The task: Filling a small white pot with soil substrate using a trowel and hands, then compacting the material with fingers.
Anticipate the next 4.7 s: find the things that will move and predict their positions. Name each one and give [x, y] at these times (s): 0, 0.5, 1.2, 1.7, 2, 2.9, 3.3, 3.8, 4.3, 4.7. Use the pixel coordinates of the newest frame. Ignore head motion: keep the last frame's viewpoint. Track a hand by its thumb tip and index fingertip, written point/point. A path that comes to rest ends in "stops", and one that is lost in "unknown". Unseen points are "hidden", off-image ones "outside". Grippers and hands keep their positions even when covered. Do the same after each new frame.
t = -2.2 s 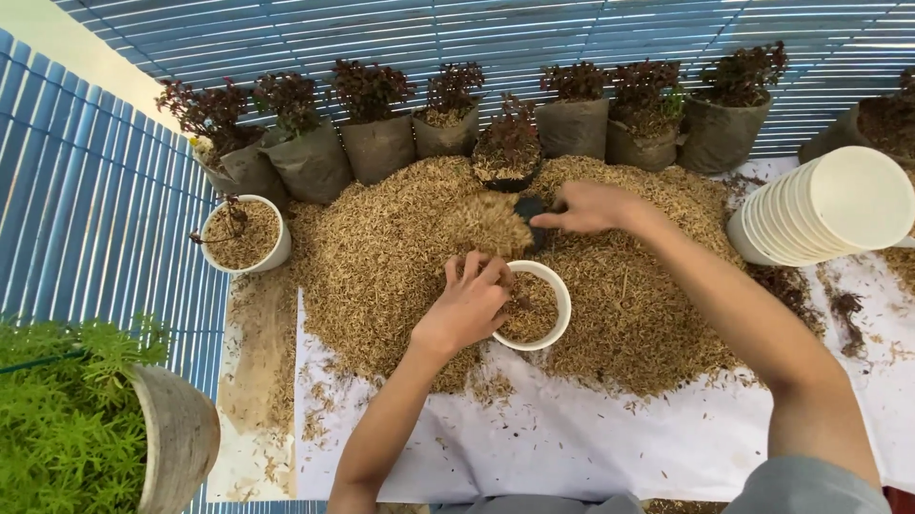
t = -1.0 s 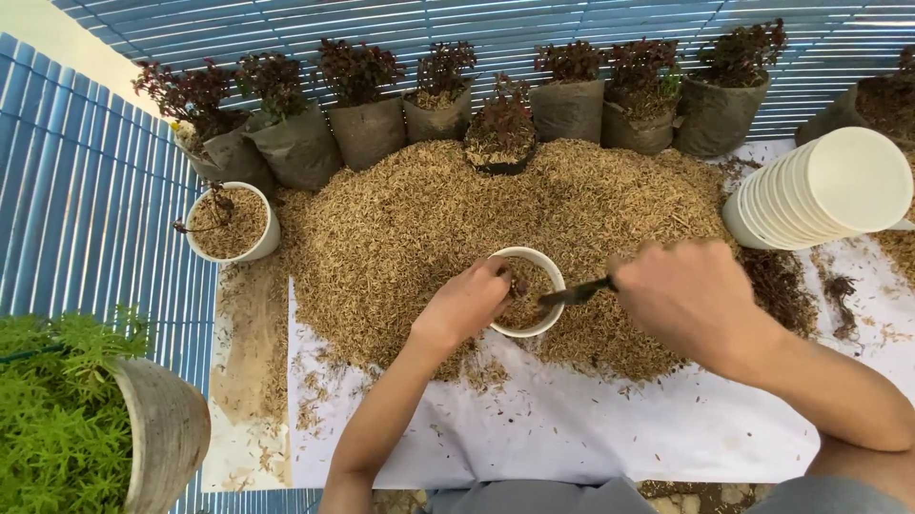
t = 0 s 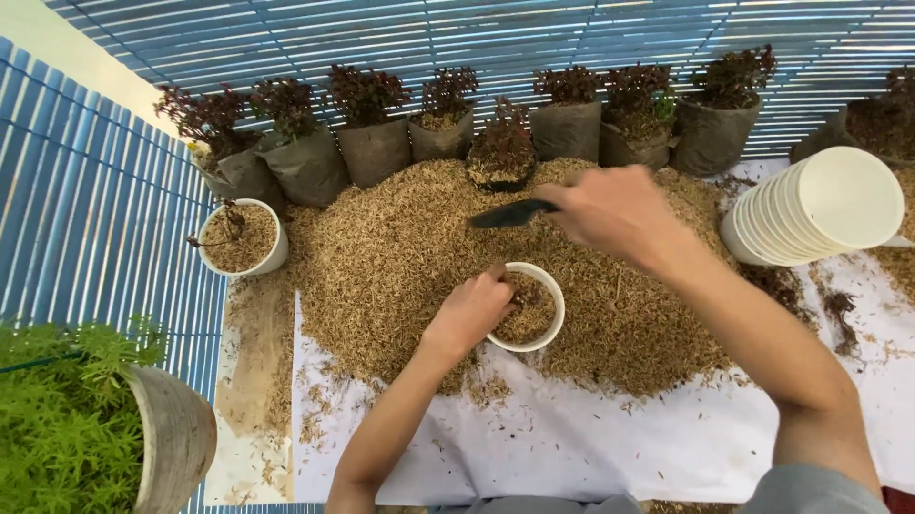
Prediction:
black hand trowel: [536, 208] [534, 212] [594, 220] [518, 226] [509, 223] [561, 253] [589, 259] [532, 247] [532, 254] [537, 253]
left hand: [507, 311]/[507, 299] [506, 309]/[504, 298] [507, 309]/[510, 295] [506, 311]/[508, 299] [503, 311]/[507, 299] [513, 314]/[527, 293] [509, 315]/[523, 298] [513, 310]/[525, 282] [504, 316]/[514, 292] [505, 312]/[520, 298]
right hand: [557, 210]/[549, 206] [559, 212]/[554, 210] [605, 221]/[618, 226] [516, 235]/[548, 245] [500, 238]/[536, 246] [565, 264]/[610, 261] [595, 264]/[638, 271] [547, 259]/[551, 241] [550, 327]/[531, 312] [555, 268]/[551, 243]

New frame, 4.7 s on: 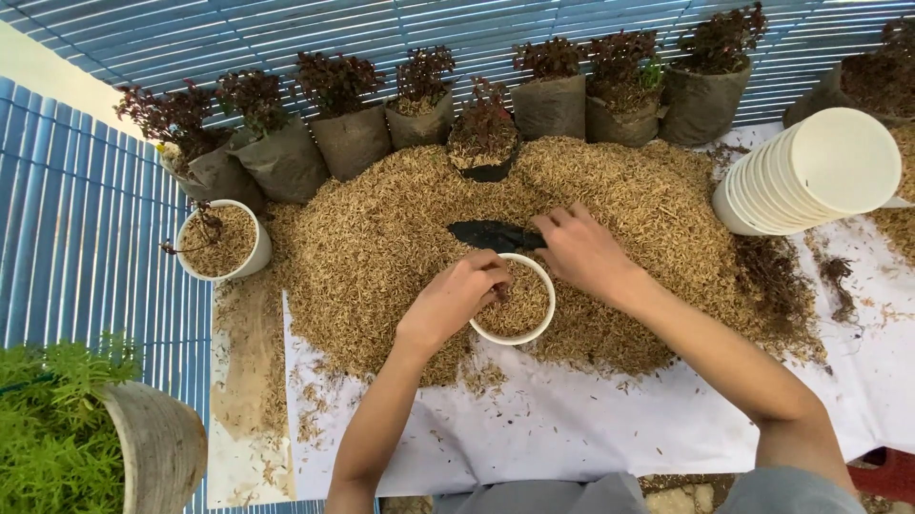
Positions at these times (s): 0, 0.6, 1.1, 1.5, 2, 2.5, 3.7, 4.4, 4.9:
black hand trowel: [523, 238] [561, 217] [568, 270] [560, 299] [553, 255] [526, 240] [517, 332] [559, 295] [564, 288]
left hand: [494, 302]/[508, 286] [502, 295]/[506, 287] [499, 297]/[503, 290] [497, 298]/[497, 286] [498, 305]/[501, 291] [487, 306]/[502, 287] [467, 297]/[467, 278] [469, 294]/[473, 254] [486, 308]/[494, 297]
right hand: [543, 253]/[537, 227] [550, 254]/[549, 232] [538, 278]/[530, 267] [535, 316]/[530, 303] [539, 273]/[531, 265] [504, 264]/[497, 256] [512, 336]/[486, 327] [549, 297]/[530, 290] [551, 294]/[539, 287]

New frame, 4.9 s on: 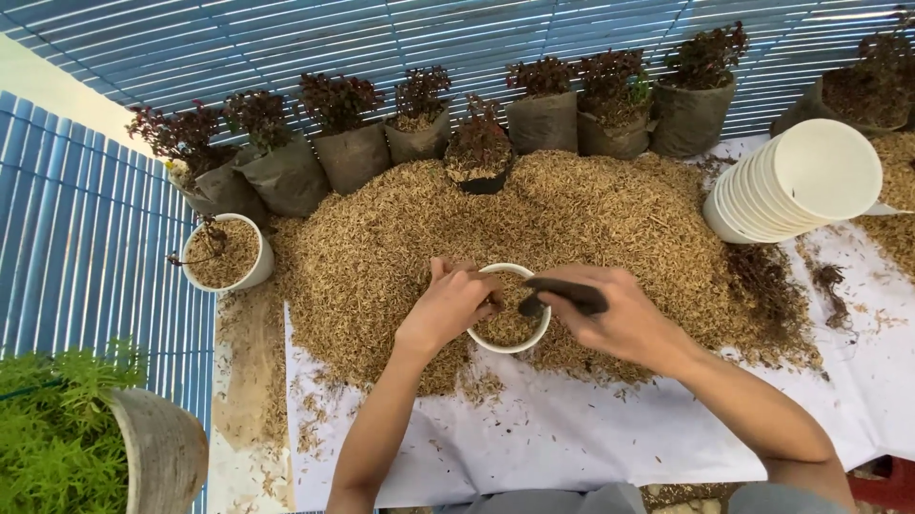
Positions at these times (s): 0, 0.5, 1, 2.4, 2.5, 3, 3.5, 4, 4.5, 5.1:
black hand trowel: [558, 296] [538, 266] [511, 253] [547, 263] [525, 265] [529, 271] [579, 302] [559, 286] [558, 304] [539, 287]
left hand: [484, 317]/[491, 307] [499, 312]/[496, 300] [498, 316]/[505, 297] [489, 317]/[501, 295] [488, 319]/[500, 297] [503, 327]/[516, 306] [481, 331]/[477, 291] [465, 315]/[473, 281] [497, 287]/[515, 269] [482, 295]/[497, 274]
right hand: [545, 302]/[533, 295] [530, 267]/[522, 271] [505, 259]/[498, 262] [534, 266]/[525, 269] [511, 269]/[507, 273] [522, 275]/[513, 273] [569, 298]/[552, 292] [548, 281]/[543, 293] [550, 308]/[551, 319] [531, 288]/[527, 293]

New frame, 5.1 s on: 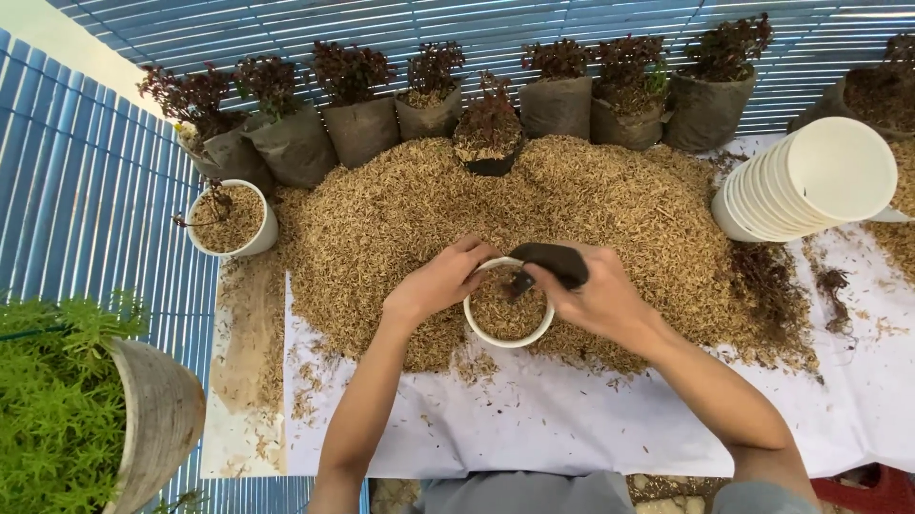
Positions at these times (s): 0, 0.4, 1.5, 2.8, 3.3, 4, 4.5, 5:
black hand trowel: [540, 267] [558, 284] [503, 284] [484, 194] [518, 173] [551, 217] [511, 217] [562, 200]
left hand: [483, 275]/[499, 255] [484, 286]/[495, 265] [478, 271]/[492, 260] [506, 309]/[512, 287] stops
right hand: [532, 267]/[527, 272] [549, 286]/[539, 284] [499, 288]/[485, 275] [491, 196]/[463, 193] [538, 185]/[521, 181] [551, 224]/[570, 234] [497, 217]/[518, 237] [558, 199]/[590, 219]

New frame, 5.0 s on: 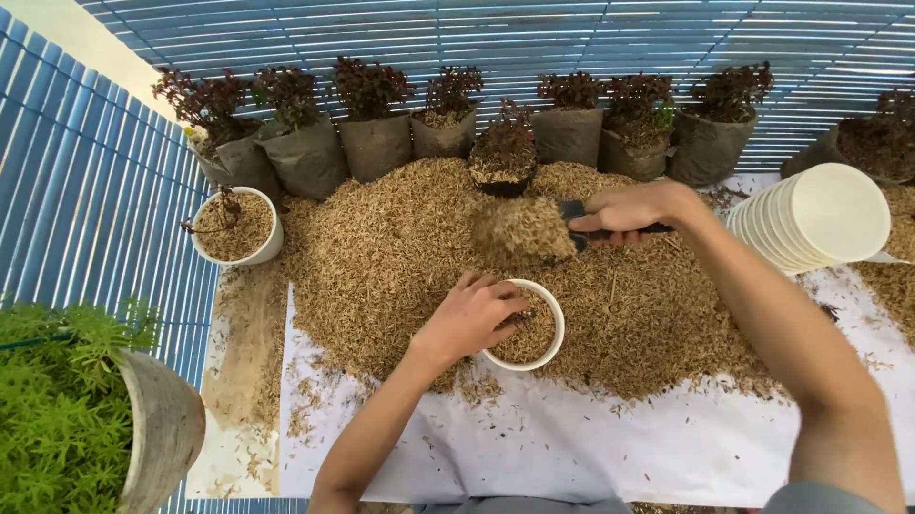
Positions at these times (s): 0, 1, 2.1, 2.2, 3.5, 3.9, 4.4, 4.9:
black hand trowel: [575, 226] [597, 289] [601, 314] [598, 316] [539, 240] [532, 219] [568, 243] [526, 250]
left hand: [514, 328]/[527, 309] [510, 333]/[521, 323] [508, 340]/[513, 306] [508, 345]/[513, 314] [470, 283]/[464, 237] [470, 270]/[474, 236] [500, 294]/[510, 274] [522, 336]/[532, 285]
right hand: [571, 225]/[602, 246] [610, 291]/[635, 311] [628, 308]/[635, 319] [627, 308]/[629, 320] [547, 245]/[558, 258] [527, 230]/[543, 245] [577, 255]/[579, 256] [562, 263]/[519, 241]

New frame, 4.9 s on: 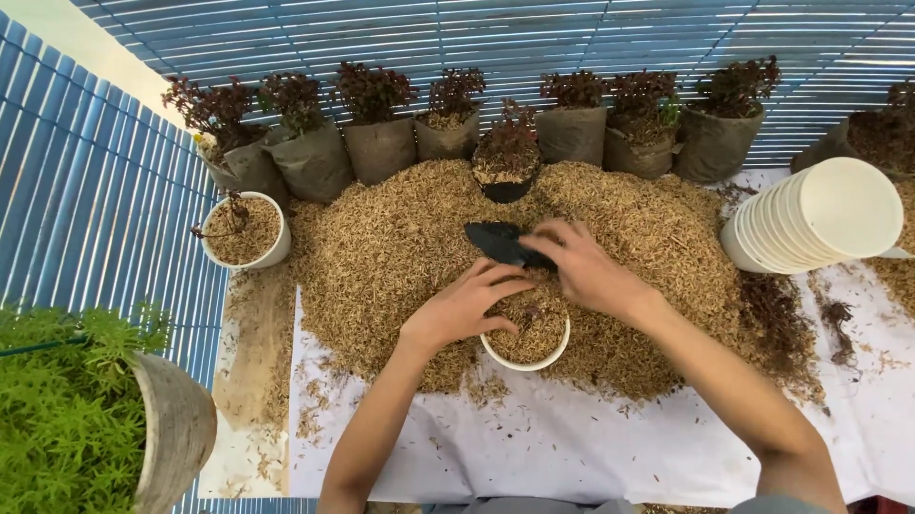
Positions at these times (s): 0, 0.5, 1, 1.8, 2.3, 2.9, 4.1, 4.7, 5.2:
black hand trowel: [529, 251] [532, 251] [532, 251] [532, 251] [532, 251] [532, 251] [553, 212] [580, 246] [543, 222]
left hand: [525, 338]/[535, 286] [504, 344]/[513, 318] [505, 364]/[505, 317] [518, 367]/[521, 278] [499, 347]/[498, 300] [519, 336]/[506, 314] [481, 305]/[478, 296] [471, 303]/[466, 284] [472, 275]/[470, 248]
right hand: [565, 264]/[521, 243] [570, 343]/[543, 313] [560, 349]/[555, 322] [548, 365]/[520, 280] [547, 342]/[530, 283] [540, 325]/[535, 313] [583, 236]/[560, 210] [587, 254]/[597, 261] [551, 231]/[560, 236]

